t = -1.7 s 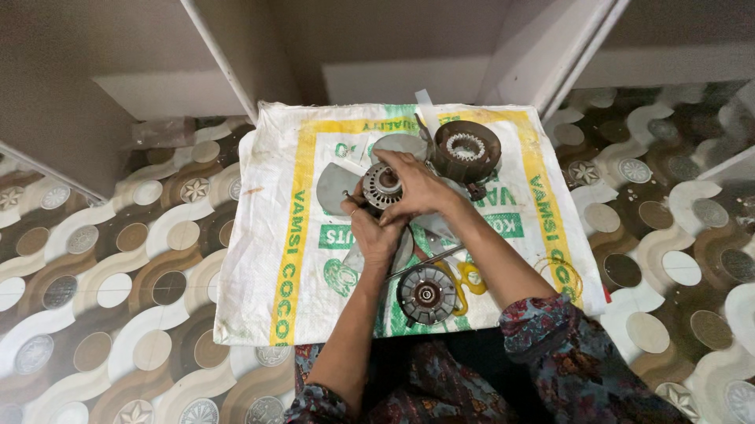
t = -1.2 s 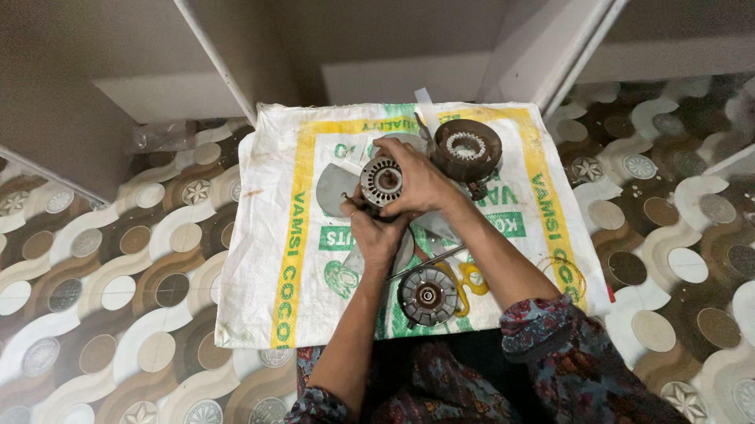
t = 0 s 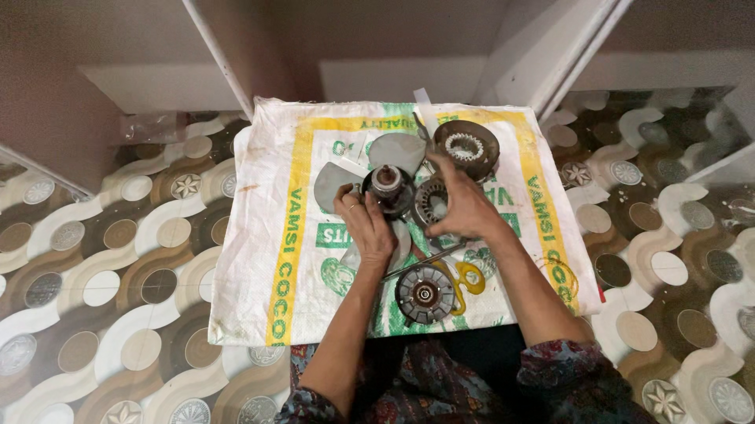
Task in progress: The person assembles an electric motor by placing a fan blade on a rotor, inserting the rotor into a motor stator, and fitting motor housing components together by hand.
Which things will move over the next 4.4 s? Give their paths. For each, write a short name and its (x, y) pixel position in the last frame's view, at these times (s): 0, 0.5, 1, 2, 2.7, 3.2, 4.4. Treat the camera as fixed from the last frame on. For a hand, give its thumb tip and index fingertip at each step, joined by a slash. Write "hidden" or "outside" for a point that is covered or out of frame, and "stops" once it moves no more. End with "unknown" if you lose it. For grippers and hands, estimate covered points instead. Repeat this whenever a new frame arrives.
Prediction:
grey fan blade with rotor: (387, 192) (392, 189) (391, 192) (388, 182) (377, 155) (389, 183) (389, 176)
slotted metal motor end cover: (436, 203) (446, 223) (447, 232) (443, 226) (447, 226) (480, 225) (480, 225)
left hand: (368, 194)/(360, 194) (390, 190)/(386, 195) (410, 180)/(405, 172) (407, 188)/(397, 158) (408, 176)/(398, 132) (409, 200)/(399, 157) (406, 142)/(374, 132)
right hand: (428, 237)/(431, 156) (447, 254)/(435, 177) (415, 192)/(406, 177) (423, 230)/(443, 197) (419, 221)/(441, 195) (410, 207)/(404, 166) (398, 209)/(415, 177)

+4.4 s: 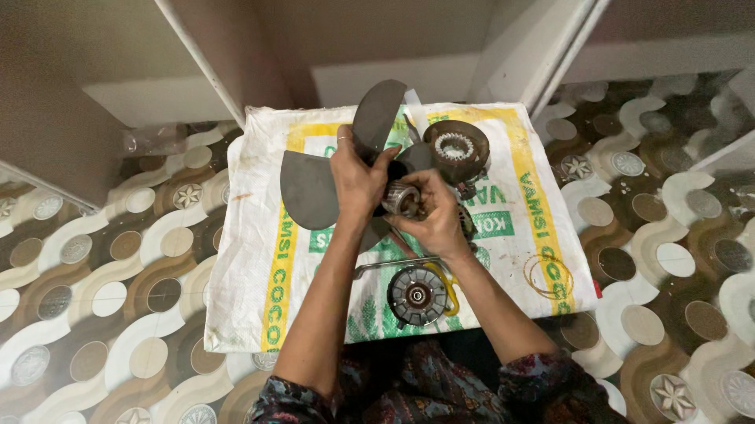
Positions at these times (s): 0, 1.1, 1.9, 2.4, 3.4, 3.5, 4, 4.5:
small brown sandpaper strip: (401, 244) (401, 244) (392, 229) (386, 188) hidden hidden hidden hidden
left hand: (393, 149)/(361, 140) (389, 154)/(353, 124) (373, 137)/(345, 137) (354, 147)/(334, 140) (362, 153)/(352, 153) stops
right hand: (388, 216)/(403, 183) (379, 207)/(396, 180) (397, 242)/(401, 235) (425, 196)/(391, 181) (421, 206)/(392, 184) (419, 208)/(392, 185) (421, 207)/(395, 183) (429, 204)/(402, 184)

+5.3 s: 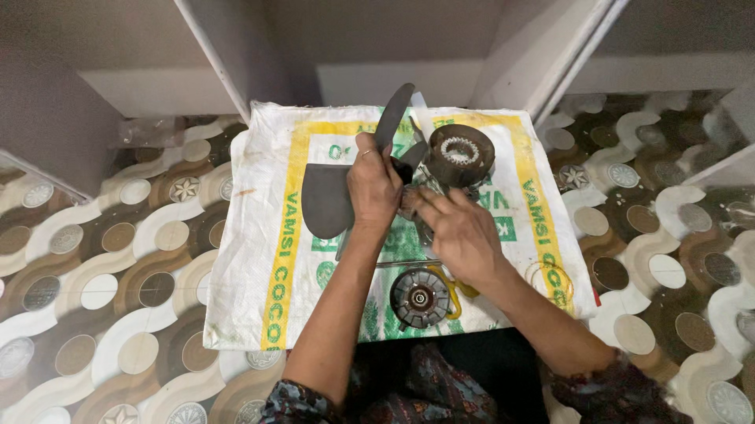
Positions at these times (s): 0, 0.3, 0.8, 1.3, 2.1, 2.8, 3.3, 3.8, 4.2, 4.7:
grey fan blade with rotor: (389, 183) (391, 182) (385, 181) (388, 183) (394, 184) (378, 181) (375, 181) (379, 180) (380, 182) (370, 183)
left hand: (385, 145)/(374, 145) (385, 141)/(371, 145) (382, 143)/(372, 145) (386, 144)/(373, 145) (388, 143)/(375, 145) (373, 141)/(365, 142) (366, 138)/(354, 142) (367, 140)/(358, 142) (366, 140)/(358, 137) (334, 124)/(329, 137)
right hand: (433, 221)/(412, 184) (437, 215)/(410, 184) (447, 211)/(417, 185) (442, 208)/(411, 190) (445, 207)/(410, 189) (435, 194)/(404, 184) (439, 192)/(403, 179) (431, 188)/(400, 177) (432, 192)/(399, 178) (419, 191)/(400, 174)

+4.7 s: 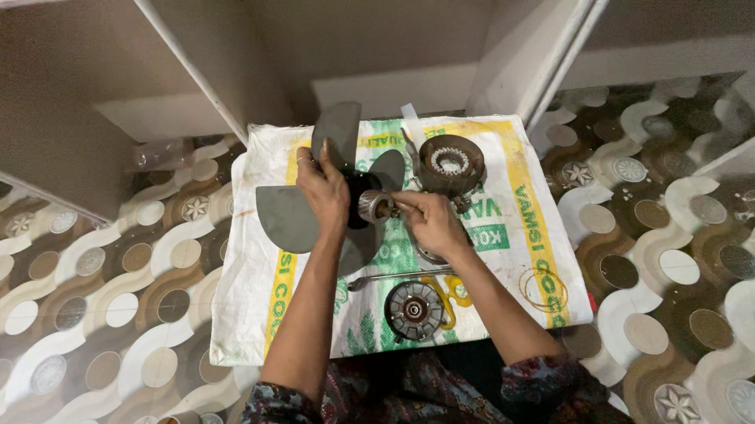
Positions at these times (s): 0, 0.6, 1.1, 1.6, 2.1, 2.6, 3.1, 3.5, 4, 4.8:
grey fan blade with rotor: (360, 198) (352, 215) stops
small brown sandpaper strip: (394, 206) (370, 193) (366, 198) (356, 186) (355, 189) (344, 182) (354, 189) stops
left hand: (322, 144)/(319, 157) (306, 199)/(314, 201) (363, 222)/(313, 203) (331, 177)/(352, 175) stops
right hand: (408, 203)/(389, 188) (375, 202)/(367, 187) (371, 206)/(362, 192) (369, 209)/(364, 198) (365, 211)/(363, 198) (360, 210)/(355, 194) (366, 211)/(362, 195) (367, 217)/(363, 200) (366, 220)/(365, 203) (366, 224)/(364, 201)

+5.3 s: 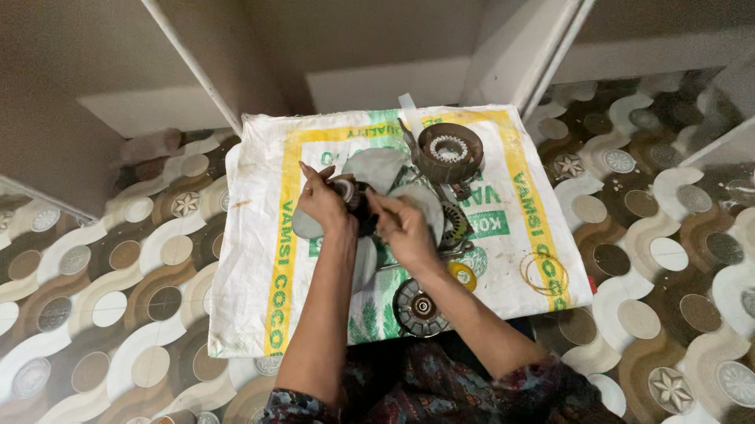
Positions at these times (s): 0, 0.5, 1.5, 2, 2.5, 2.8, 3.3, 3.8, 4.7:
grey fan blade with rotor: (353, 204) (365, 207) (370, 207) (370, 209) (370, 210) (370, 209) (368, 207) (370, 210) (364, 205)
small brown sandpaper strip: (368, 194) (377, 185) (372, 179) (374, 181) (375, 181) (376, 180) (374, 179) (376, 182) (386, 195)
left hand: (303, 169)/(335, 174) (320, 186)/(352, 173) (367, 161)/(371, 170) (369, 161)/(373, 173) (367, 160)/(373, 173) (367, 161)/(371, 169) (368, 161)/(373, 173) (370, 161)/(374, 173) (380, 190)/(374, 171)
right hand: (382, 215)/(374, 194) (383, 195)/(373, 186) (383, 200)/(377, 190) (384, 203)/(380, 190) (384, 203)/(378, 187) (383, 203)/(377, 189) (385, 205)/(379, 190) (383, 204)/(376, 189) (393, 208)/(386, 194)

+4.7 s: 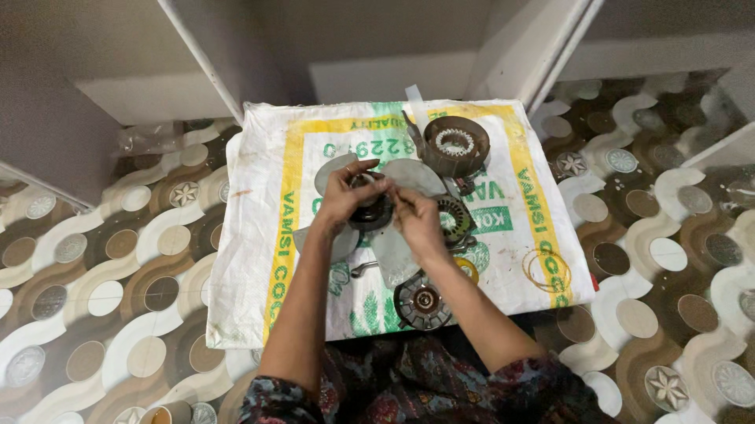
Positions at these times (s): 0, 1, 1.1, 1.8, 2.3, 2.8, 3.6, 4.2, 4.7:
small brown sandpaper strip: (390, 191) (398, 166) (388, 173) (384, 174) (383, 176) (382, 177) (383, 177) (393, 180) (406, 160)
left hand: (385, 186)/(379, 167) (385, 183)/(367, 160) (348, 170)/(359, 158) (380, 159)/(383, 163) (379, 158)/(383, 168) (378, 158)/(384, 174) (380, 158)/(385, 176) (389, 183)/(384, 163) (393, 189)/(363, 171)
right hand: (397, 204)/(391, 190) (404, 180)/(396, 165) (399, 185)/(390, 172) (386, 193)/(383, 174) (385, 195)/(379, 180) (388, 200)/(382, 185) (387, 198)/(382, 181) (397, 196)/(391, 181) (414, 177)/(405, 164)

